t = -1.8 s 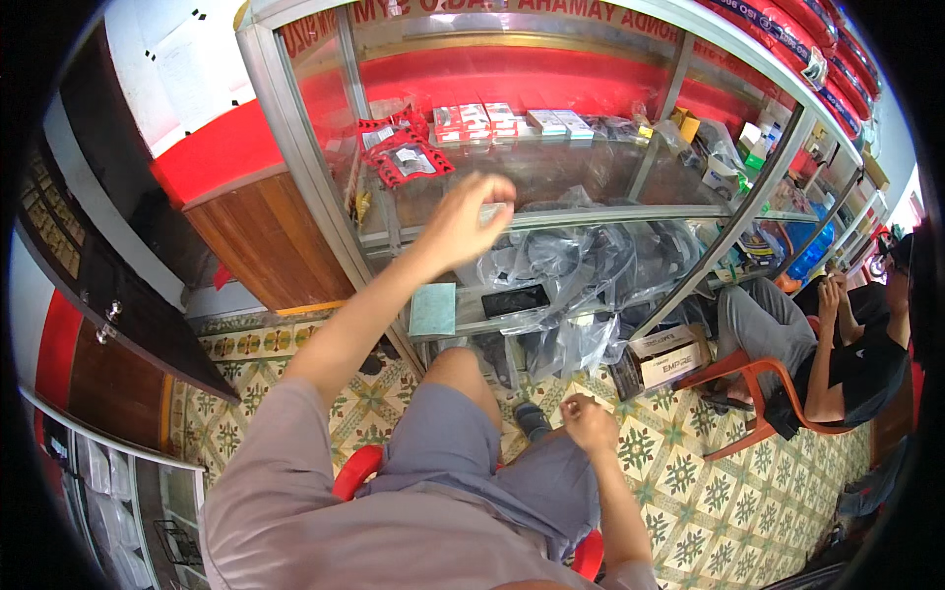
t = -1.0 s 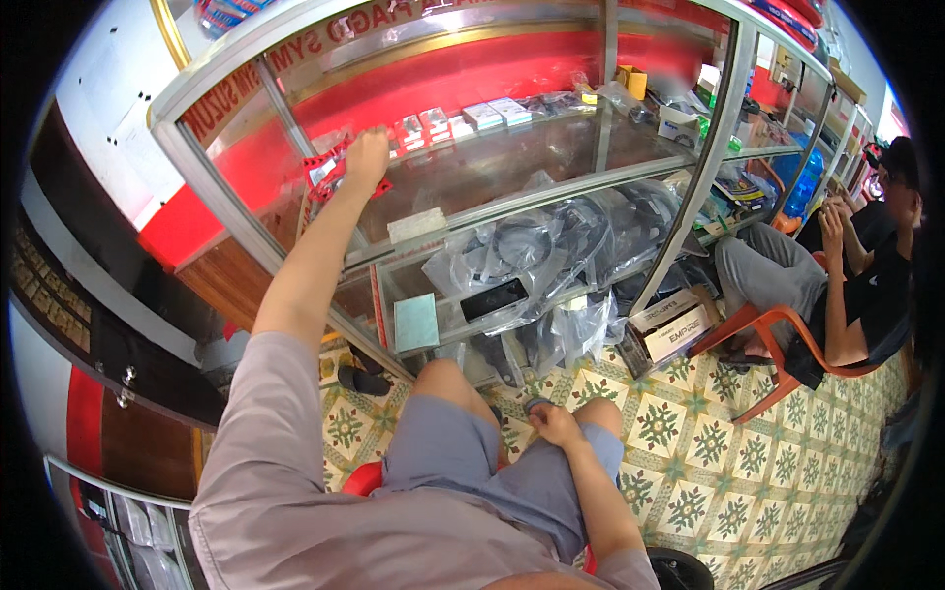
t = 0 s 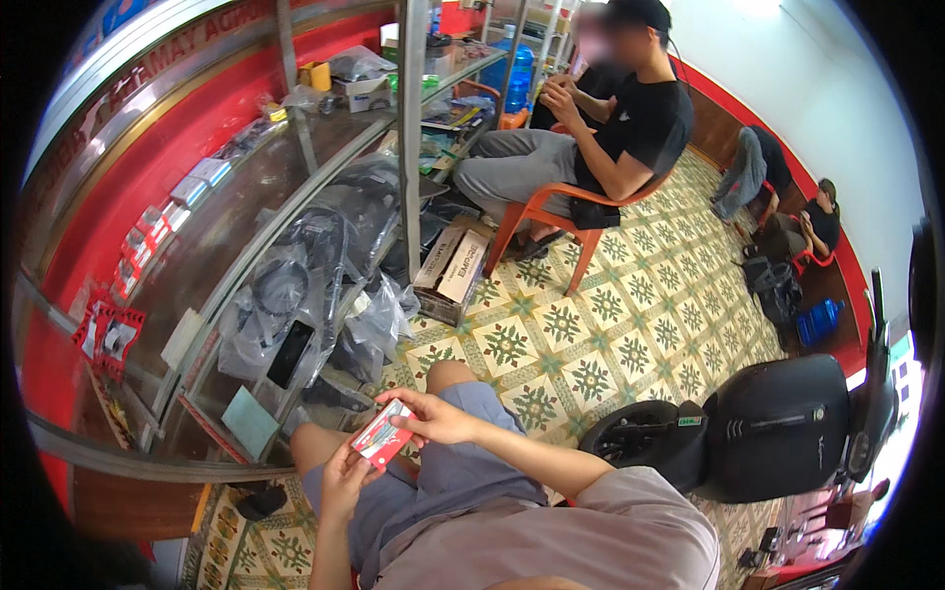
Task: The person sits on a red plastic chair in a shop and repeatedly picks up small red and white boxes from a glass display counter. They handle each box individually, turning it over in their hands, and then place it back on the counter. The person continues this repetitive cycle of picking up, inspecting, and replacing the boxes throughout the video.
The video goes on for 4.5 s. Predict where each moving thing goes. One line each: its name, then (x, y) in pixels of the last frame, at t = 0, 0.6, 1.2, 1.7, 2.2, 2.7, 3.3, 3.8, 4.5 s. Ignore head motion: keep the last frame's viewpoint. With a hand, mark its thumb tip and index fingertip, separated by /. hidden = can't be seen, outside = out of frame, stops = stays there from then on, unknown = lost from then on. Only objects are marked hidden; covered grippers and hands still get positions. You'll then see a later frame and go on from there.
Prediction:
red and white box: (384, 434) (383, 439) (387, 442) (385, 432) (371, 444) (384, 428) (406, 425) (366, 431) (364, 417)
left hand: (367, 457)/(362, 433) (345, 448)/(362, 440) (338, 440)/(378, 435) (359, 430)/(372, 416) (338, 435)/(359, 417) (352, 450)/(356, 434) (346, 445)/(361, 429) (352, 450)/(377, 436) (336, 418)/(342, 407)
right hand: (395, 422)/(379, 402) (386, 438)/(373, 413) (383, 409)/(379, 401) (382, 439)/(373, 419) (375, 449)/(367, 436) (381, 459)/(366, 404) (404, 450)/(400, 387) (386, 439)/(372, 375) (391, 435)/(392, 373)

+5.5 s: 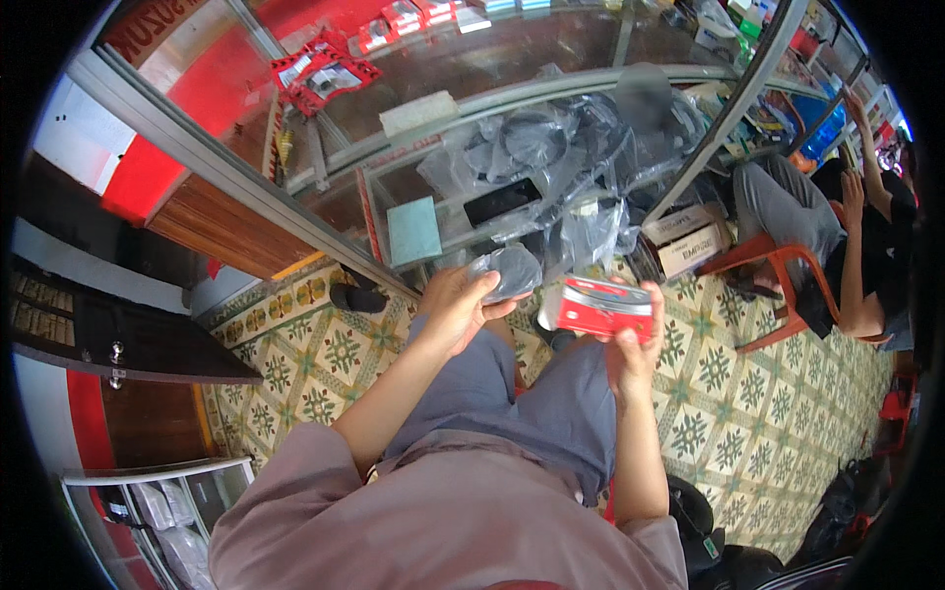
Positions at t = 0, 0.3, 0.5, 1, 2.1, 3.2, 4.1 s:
red and white box: (602, 308) (595, 333) (580, 330) (588, 323) outside hidden hidden
red and white box: (402, 13) (402, 13) (402, 13) (402, 13) (402, 13) (509, 308) (541, 333)
part in clear plastic bag: (506, 271) (458, 158) (433, 77) (417, 78) stops
left hand: (493, 274)/(507, 264) (446, 160)/(457, 149) (425, 73)/(434, 70) (422, 92)/(394, 57) (501, 352)/(500, 350) (504, 296)/(519, 277) (566, 364)/(565, 322)
right hand: (622, 326)/(644, 284) (608, 329)/(623, 312) (589, 326)/(604, 313) (598, 329)/(614, 310) (437, 20)/(414, 2) (552, 336)/(549, 304) (568, 320)/(524, 316)

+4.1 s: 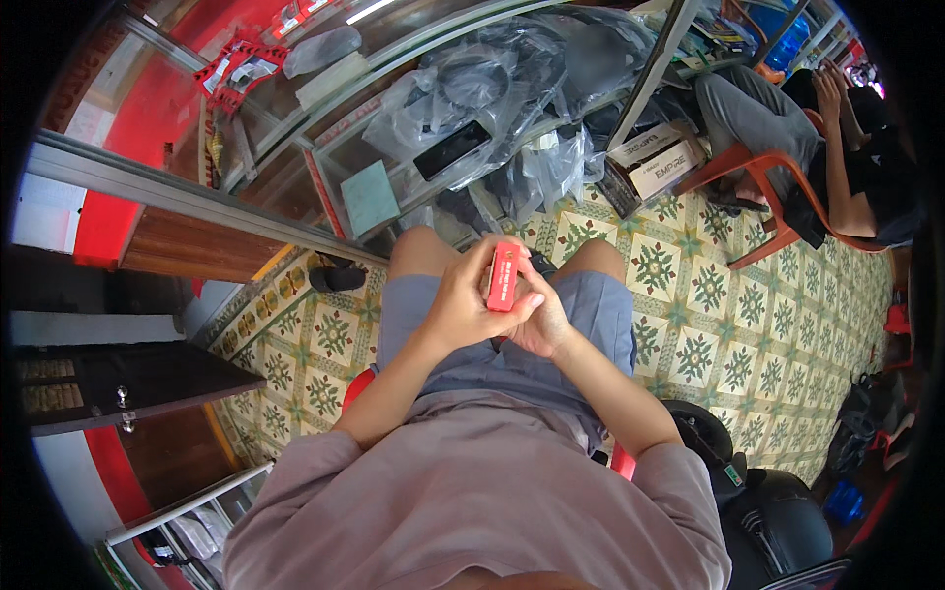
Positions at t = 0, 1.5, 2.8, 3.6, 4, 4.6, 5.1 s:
red and white box: (503, 276) (449, 265) (443, 263) outside outside outside outside
part in clear plastic bag: hidden (506, 280) (390, 27) (381, 29) stops
left hand: (530, 304)/(520, 260) (417, 247)/(441, 234) (408, 251)/(436, 249) (423, 245)/(451, 243) (433, 248)/(455, 248) (431, 249)/(448, 249) (428, 252)/(442, 252)
right hand: (531, 258)/(486, 262) (514, 269)/(523, 285) (408, 15)/(442, 26) outside outside outside outside

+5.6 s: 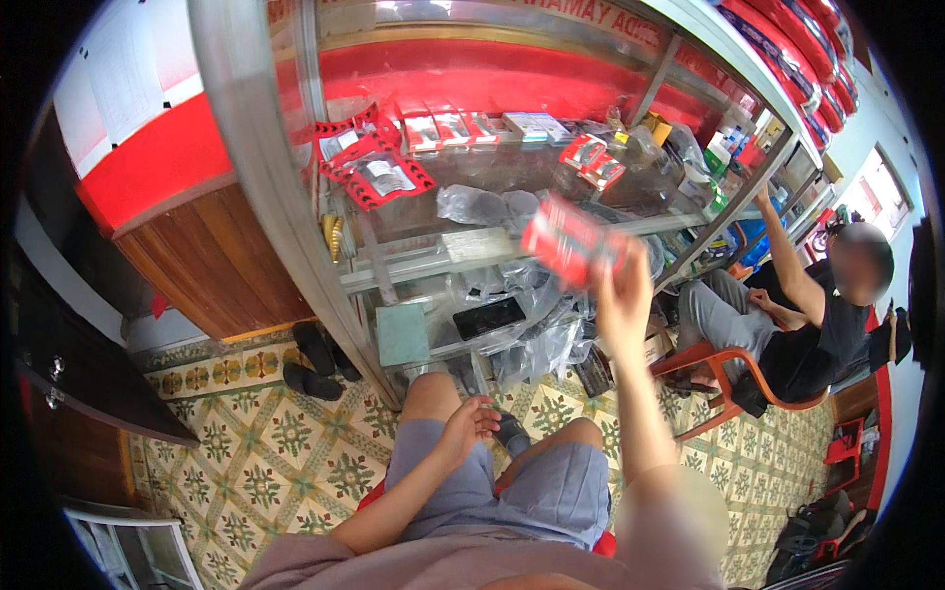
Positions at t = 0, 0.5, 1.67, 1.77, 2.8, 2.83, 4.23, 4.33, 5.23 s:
red and white box: (570, 242) (517, 416) (452, 424) (452, 430) (565, 292) (592, 239) (602, 169) stops
red and white box: (478, 127) (478, 127) (478, 127) (478, 127) (478, 127) (478, 127) (490, 126) (490, 128) (606, 222)
part in clear plastic bag: hidden hidden (595, 351) (614, 313) (532, 194) stops
left hand: (478, 404)/(490, 401) (509, 398)/(535, 398) (414, 395)/(445, 397) (422, 404)/(452, 409) (465, 393)/(498, 403) (467, 397)/(494, 406) (464, 399)/(476, 402) (462, 398)/(474, 402) (481, 412)/(493, 414)
right hand: (597, 262)/(604, 239) (549, 431)/(534, 409) (601, 365)/(590, 362) (624, 313)/(612, 312) (562, 334)/(563, 302) (586, 284)/(588, 251) (489, 135)/(506, 128) (488, 138)/(506, 128) (652, 247)/(614, 240)

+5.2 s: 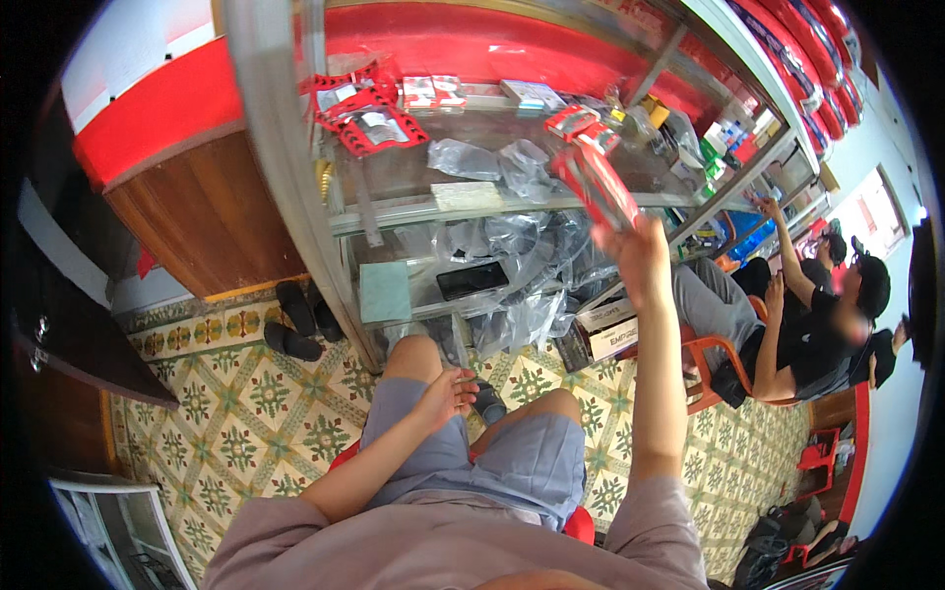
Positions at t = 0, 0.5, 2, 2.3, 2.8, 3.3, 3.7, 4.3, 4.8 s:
red and white box: (595, 184) (475, 370) (435, 374) (467, 374) (475, 370) (612, 159) stops
red and white box: (447, 91) (447, 91) (447, 91) (447, 91) (447, 91) (447, 91) (447, 91) (467, 82) (484, 73)
part in clear plastic bag: hidden hidden (569, 255) (496, 140) (487, 149) stops
left hand: (459, 372)/(471, 376) (491, 366)/(500, 361) (409, 348)/(441, 352) (443, 352)/(475, 363) (439, 351)/(478, 355) (447, 351)/(486, 364) (449, 350)/(482, 364) (455, 351)/(479, 361) (476, 369)/(497, 381)
right hand: (640, 212)/(602, 204) (524, 384)/(487, 394) (575, 273)/(581, 246) (516, 153)/(506, 127) (480, 252)/(476, 210) (623, 188)/(635, 157) (601, 133)/(614, 117) (467, 94)/(446, 79) (499, 78)/(497, 65)

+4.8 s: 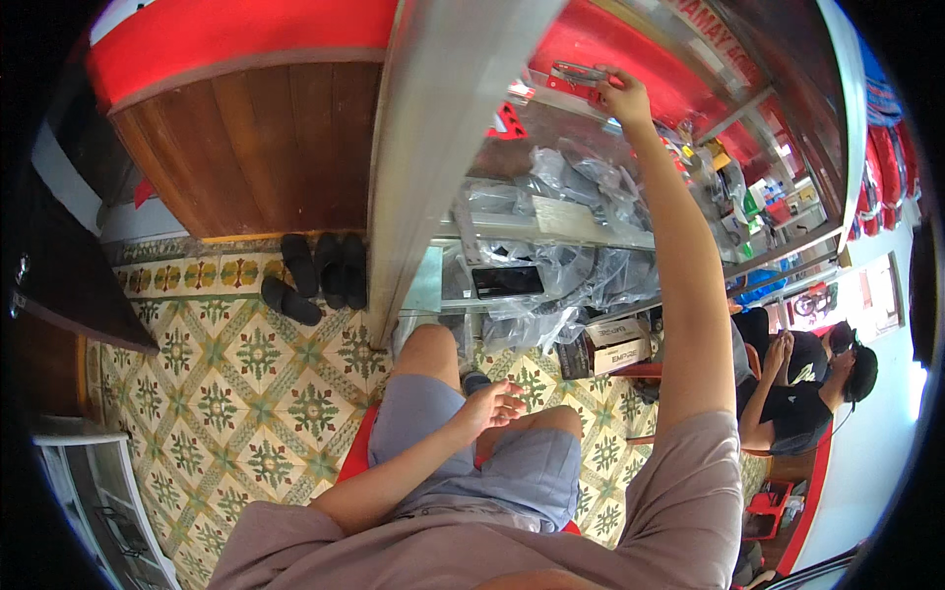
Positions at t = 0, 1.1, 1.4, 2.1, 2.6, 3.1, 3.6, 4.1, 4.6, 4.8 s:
red and white box: (582, 75) (573, 420) (552, 402) (476, 386) (487, 373) (723, 228) (708, 214) (696, 203) stops
red and white box: (510, 74) (510, 74) (510, 74) (510, 74) (510, 74) (510, 74) (510, 74) (505, 65) (623, 170) (554, 365)
part in clear plastic bag: hidden hidden (526, 421) (642, 208) (635, 208) stops
left hand: (506, 380)/(522, 394) (580, 432)/(581, 411) (564, 403)/(564, 376) (451, 352)/(486, 368) (445, 350)/(490, 356) (480, 365)/(515, 382) (474, 360)/(508, 377) (468, 358)/(497, 374) (479, 368)/(497, 373) (494, 392)/(508, 367)
right hand: (596, 85)/(595, 70) (565, 420)/(531, 402) (553, 414)/(526, 398) (657, 225)/(661, 206) (555, 339)/(570, 293) (716, 250)/(734, 232) (644, 145)/(660, 126) (491, 78)/(522, 71) (643, 199)/(617, 178) (592, 376)/(557, 371)

